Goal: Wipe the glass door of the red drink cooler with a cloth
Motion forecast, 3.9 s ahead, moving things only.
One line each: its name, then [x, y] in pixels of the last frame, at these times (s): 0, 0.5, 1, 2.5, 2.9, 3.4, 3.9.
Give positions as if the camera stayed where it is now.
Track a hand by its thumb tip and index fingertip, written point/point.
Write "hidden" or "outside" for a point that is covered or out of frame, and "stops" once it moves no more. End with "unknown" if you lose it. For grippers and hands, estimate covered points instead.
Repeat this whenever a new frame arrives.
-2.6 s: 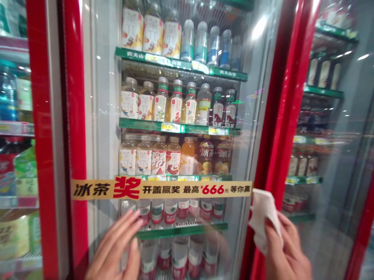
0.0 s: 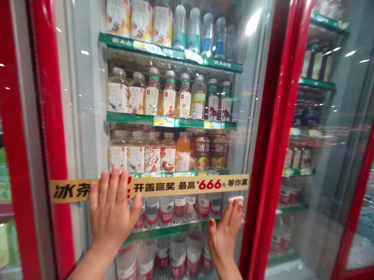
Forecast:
white cloth: [236, 201] [235, 243] hidden [208, 178] [229, 185] [230, 194] [238, 211]
left hand: [138, 194]/[125, 175] [140, 196]/[126, 176] [139, 195]/[126, 176] [116, 246]/[101, 233] [116, 246]/[104, 233] unknown
right hand: [210, 225]/[229, 211] [204, 254]/[226, 242] unknown

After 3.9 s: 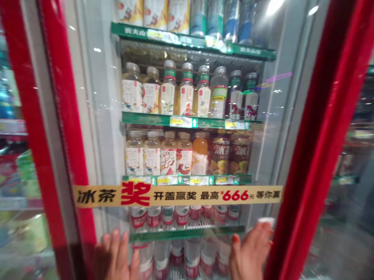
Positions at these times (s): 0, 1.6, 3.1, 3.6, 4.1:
white cloth: [265, 222] [258, 192] [264, 194] [251, 186] [265, 194]
right hand: [232, 236]/[259, 225] [219, 211]/[243, 194] [220, 213]/[248, 198] [217, 210]/[243, 193] [225, 212]/[249, 196]

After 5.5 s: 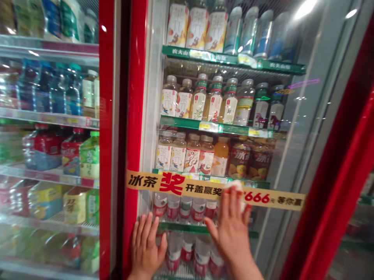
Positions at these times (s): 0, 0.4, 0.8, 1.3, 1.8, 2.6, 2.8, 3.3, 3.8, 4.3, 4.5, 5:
white cloth: [235, 189] [213, 197] [241, 195] [214, 212] [216, 211] [289, 182] [215, 194] [217, 186] [207, 169] [166, 171] [171, 141] [203, 149]
right hand: [207, 215]/[228, 192] [196, 226]/[219, 202] [221, 223]/[244, 200] [200, 245]/[214, 216] [205, 243]/[222, 217] [240, 195]/[270, 184] [202, 219]/[220, 195] [198, 212]/[217, 189] [186, 195]/[202, 173] [255, 199]/[270, 178] [261, 197]/[279, 179] [261, 200]/[280, 179]

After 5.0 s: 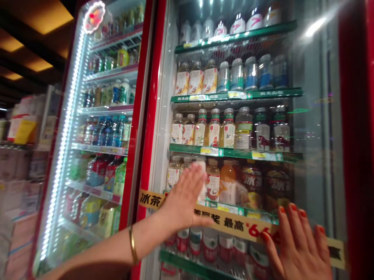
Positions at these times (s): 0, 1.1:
white cloth: [199, 173] [227, 180]
left hand: [203, 227]/[198, 177] [216, 225]/[236, 182]

